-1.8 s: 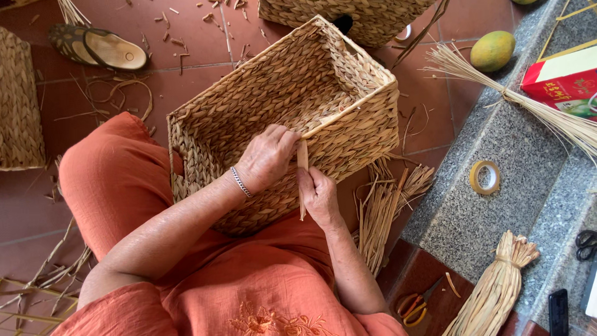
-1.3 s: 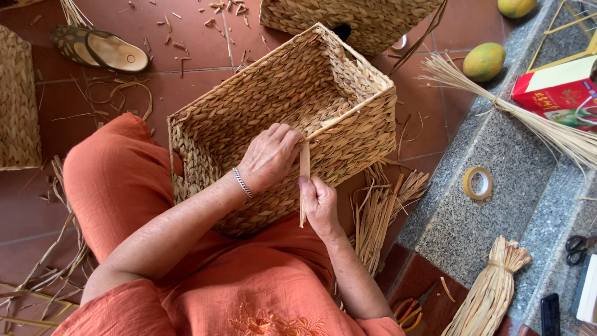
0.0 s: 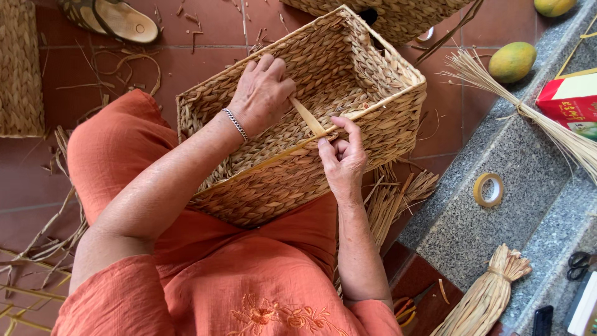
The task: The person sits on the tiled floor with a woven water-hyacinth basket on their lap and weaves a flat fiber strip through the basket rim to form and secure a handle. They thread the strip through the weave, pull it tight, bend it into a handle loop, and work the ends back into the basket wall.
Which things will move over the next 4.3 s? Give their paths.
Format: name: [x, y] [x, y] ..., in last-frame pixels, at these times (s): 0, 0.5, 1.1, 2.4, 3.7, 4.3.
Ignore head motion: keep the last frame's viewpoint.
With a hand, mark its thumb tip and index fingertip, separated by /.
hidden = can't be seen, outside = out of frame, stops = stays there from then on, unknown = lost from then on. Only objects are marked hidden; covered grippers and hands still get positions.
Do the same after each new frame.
rectangular woven water-hyacinth basket: [302, 117] [300, 114] [300, 112] [305, 128] [294, 127] [300, 127]
short flat pale fiber strip: [306, 116] [308, 119] [310, 121] [316, 164] [284, 125] [298, 135]
left hand: [284, 97]/[281, 94] [309, 125]/[312, 119] [311, 131]/[314, 127] [306, 159]/[301, 151] [297, 132]/[300, 127] [279, 135]/[289, 111]
right hand: [322, 141]/[334, 118] [321, 140]/[335, 116] [318, 142]/[325, 137] [312, 173]/[316, 186] [315, 148]/[319, 130] [310, 157]/[325, 126]

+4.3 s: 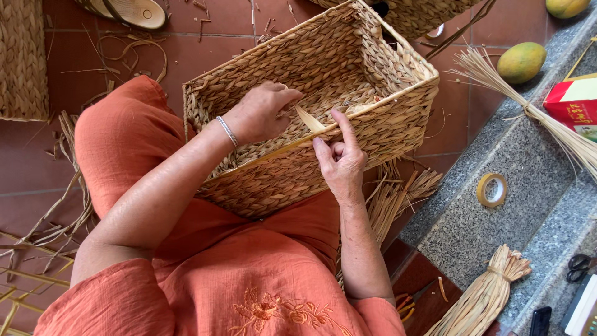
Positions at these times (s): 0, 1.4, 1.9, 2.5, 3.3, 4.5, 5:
short flat pale fiber strip: [308, 119] [311, 123] [312, 154] [310, 148] [304, 147] [304, 128] [308, 132]
left hand: [289, 118]/[300, 94] [306, 125]/[317, 117] [319, 128]/[315, 126] [298, 149]/[310, 125] [302, 155]/[311, 141] [296, 125]/[304, 117] [298, 133]/[302, 124]
right hand: [319, 141]/[336, 110] [319, 134]/[323, 133] [312, 173]/[316, 172] [308, 157]/[306, 166] [290, 166]/[303, 181] [304, 141]/[315, 151] [302, 142]/[311, 140]

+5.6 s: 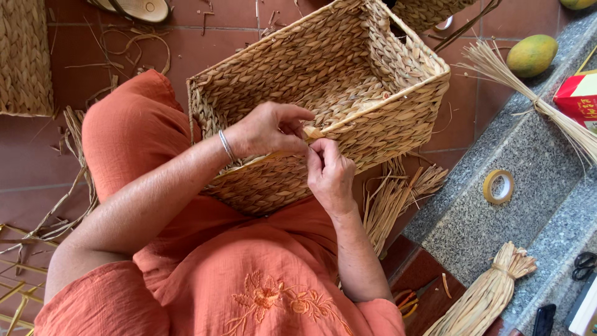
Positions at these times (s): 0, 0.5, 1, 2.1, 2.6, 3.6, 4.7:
rectangular woven water-hyacinth basket: [318, 105] [317, 104] [316, 111] [317, 88] [321, 87] [329, 76] [309, 87]
short flat pale fiber strip: [312, 134] [307, 153] [299, 152] [276, 85] stops
left hand: [301, 149]/[312, 118] [295, 147]/[304, 136] [301, 152]/[299, 146] [313, 130]/[316, 128] [348, 107]/[350, 106] [363, 97]/[365, 96] [409, 179]/[416, 147]
right hand: [310, 148]/[315, 148] [313, 170]/[316, 169] [304, 160]/[307, 171] [397, 166]/[410, 154] [417, 189]/[427, 186] [450, 227]/[464, 227] [414, 207]/[416, 204]

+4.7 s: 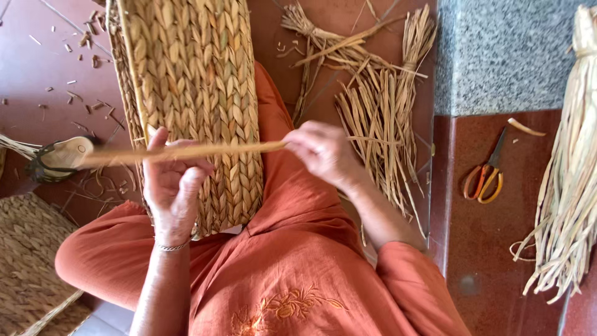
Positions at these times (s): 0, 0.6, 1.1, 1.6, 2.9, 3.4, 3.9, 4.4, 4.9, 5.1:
rectangular woven water-hyacinth basket: [187, 107] [187, 107] [187, 107] [187, 107] hidden hidden [218, 121] [197, 131] [147, 189] [147, 189]
long brown fiber strand: [191, 151] [94, 209] [62, 215] [38, 261] hidden hidden hidden hidden hidden hidden
large tied bundle of pale fibers: [571, 159] [571, 159] [571, 159] [571, 159] [563, 176] [538, 169] [506, 175] [512, 170] [368, 131] [339, 120]
left hand: [189, 167]/[164, 137] [22, 236]/[36, 227] outside outside unknown
right hand: [286, 147]/[286, 142] [228, 143]/[232, 141] [185, 131]/[195, 127] [163, 163]/[165, 164] [558, 177]/outside [545, 160]/[576, 153] [527, 128]/outside [529, 178]/[572, 172] [380, 202]/[371, 171] [324, 198]/[324, 162]

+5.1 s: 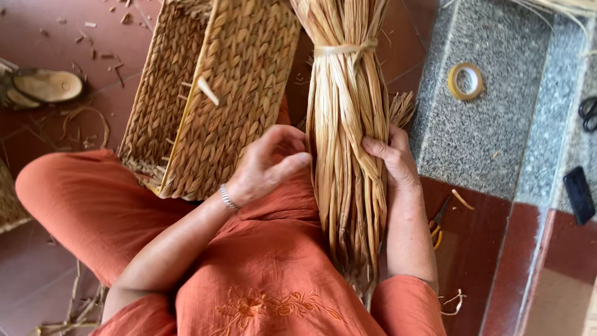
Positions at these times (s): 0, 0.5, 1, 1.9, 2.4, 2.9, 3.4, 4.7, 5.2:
large tied bundle of pale fibers: [347, 131] [315, 112] [316, 116] [312, 121] [306, 109] [309, 117] [306, 118] [286, 122] [300, 137]
long wide tan fiber strand: hidden hidden hidden hidden hidden hidden hidden [312, 154] [394, 215]
left hand: [306, 159]/[300, 135] [288, 129]/[272, 106] [290, 123]/[286, 115] [293, 145]/[284, 101] [293, 135]/[282, 96] [288, 136]/[279, 108] [294, 133]/[285, 106] [263, 103]/[256, 94] [274, 98]/[262, 89]
right hand: [368, 142]/[364, 125] [333, 117]/[338, 105] [334, 114]/[335, 103] [341, 107]/[337, 109] [327, 145]/[344, 91] [346, 127]/[340, 104] [341, 130]/[336, 111] [315, 198]/[319, 202] [449, 269]/[443, 269]

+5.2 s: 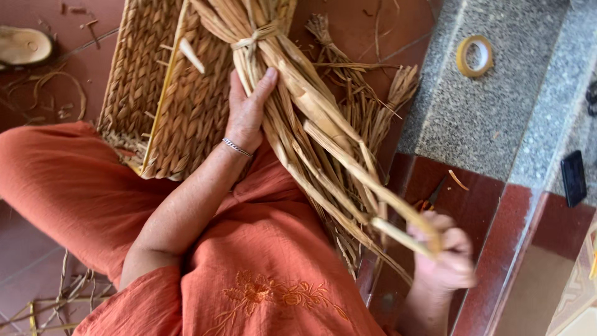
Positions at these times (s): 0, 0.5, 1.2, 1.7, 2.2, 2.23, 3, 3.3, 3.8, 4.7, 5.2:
large tied bundle of pale fibers: [298, 117] [313, 105] [284, 82] [381, 6] [527, 143] [544, 163] [433, 124] stops
long wide tan fiber strand: [392, 201] [506, 237] [530, 233] [340, 211] [345, 189] [348, 192] [432, 169] [327, 61] outside [115, 25] [164, 53]
left hand: [271, 73]/[257, 61] [288, 72]/[270, 50] [268, 58]/[245, 28] [382, 32]/outside [498, 126]/[498, 82] [506, 133]/[509, 89] [390, 149]/[389, 148] [324, 71]/[334, 38] [174, 22]/[166, 17] [122, 31]/[103, 18] [144, 46]/[144, 42]
right hand: [443, 255]/[437, 255] [517, 246]/[507, 234] [523, 243]/[520, 240] [344, 217]/[336, 206] [459, 213]/[451, 191] [469, 225]/[462, 204] [419, 193]/[428, 183] [360, 141]/[364, 120] [174, 31]/outside [106, 9]/outside [161, 26]/[159, 29]

